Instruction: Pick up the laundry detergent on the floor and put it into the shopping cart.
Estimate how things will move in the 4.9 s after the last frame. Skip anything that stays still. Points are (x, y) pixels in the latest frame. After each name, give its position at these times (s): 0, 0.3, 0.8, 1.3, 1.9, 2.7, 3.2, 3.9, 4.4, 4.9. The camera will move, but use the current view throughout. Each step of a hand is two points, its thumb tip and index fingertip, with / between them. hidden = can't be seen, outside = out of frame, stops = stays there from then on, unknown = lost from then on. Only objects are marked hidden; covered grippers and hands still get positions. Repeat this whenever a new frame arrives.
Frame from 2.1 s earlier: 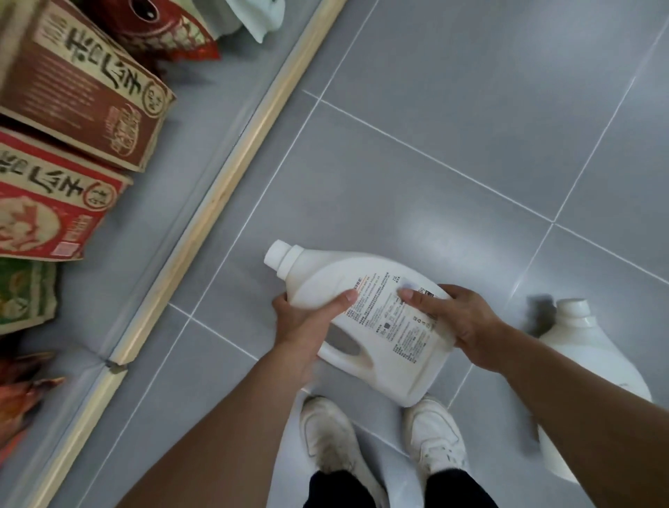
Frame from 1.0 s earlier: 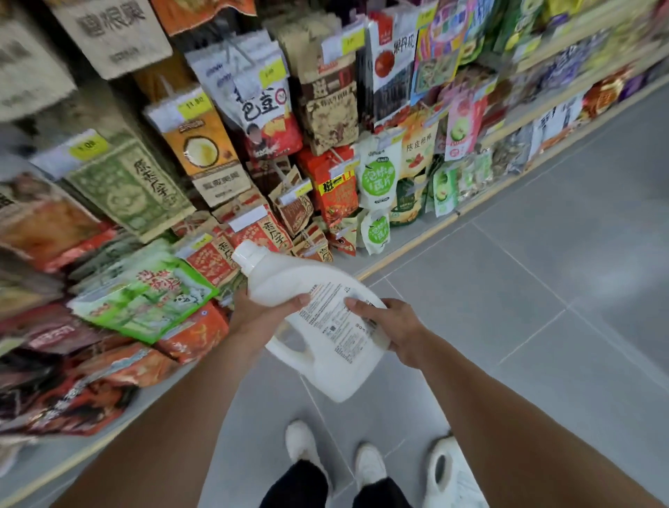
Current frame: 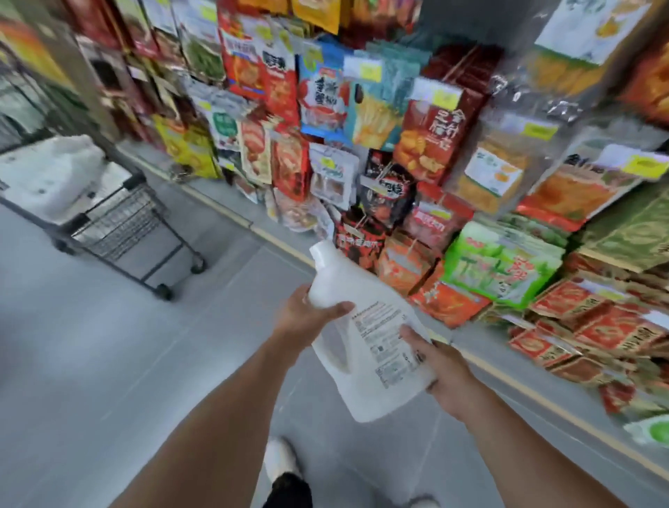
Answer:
white laundry detergent bottle: (371, 337) (253, 306) (144, 260) (85, 189) (46, 155) (11, 135) (22, 143) outside outside outside
left hand: (353, 304)/(327, 290) (226, 273)/(207, 267) (98, 226)/(86, 233) (38, 152)/(27, 164) (3, 130)/outside outside outside outside (20, 163)/(30, 167) (91, 196)/(87, 196)
right hand: (397, 334)/(396, 336) (274, 298)/(281, 308) (156, 244)/(175, 258) (89, 167)/(116, 189) (37, 126)/(73, 148) outside/(33, 122) outside/(39, 116) (17, 112)/(34, 104) (65, 135)/(64, 133) (139, 199)/(132, 194)

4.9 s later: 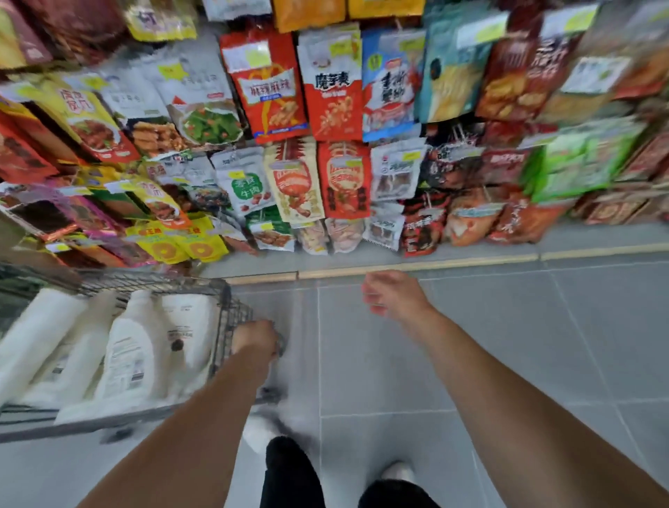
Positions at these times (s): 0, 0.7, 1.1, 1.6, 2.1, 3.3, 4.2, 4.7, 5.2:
left hand: (266, 325)/(271, 327) (494, 288)/(505, 298) (615, 289)/(617, 292) outside outside outside outside outside outside
right hand: (365, 285)/(365, 284) outside/(667, 328) outside outside outside outside outside outside outside

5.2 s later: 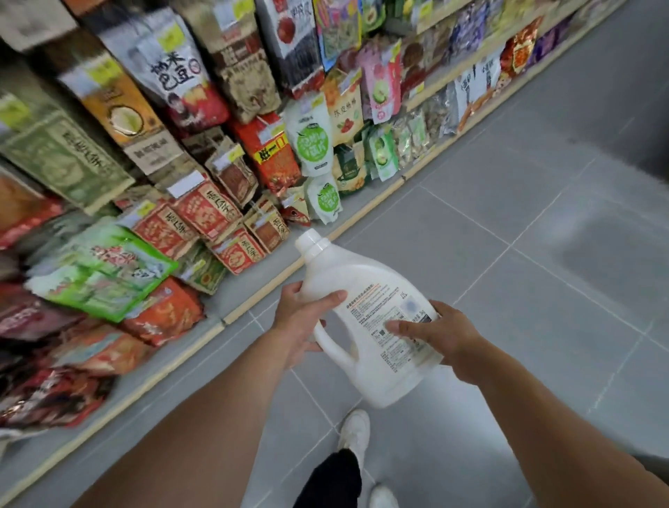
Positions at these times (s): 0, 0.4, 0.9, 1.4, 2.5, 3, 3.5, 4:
white laundry detergent bottle: (371, 319) (251, 382) outside outside outside outside outside outside
left hand: (345, 294)/(314, 285) (198, 359)/(165, 351) outside outside unknown
right hand: (386, 332)/(400, 315) (268, 393)/(293, 363) outside outside outside unknown

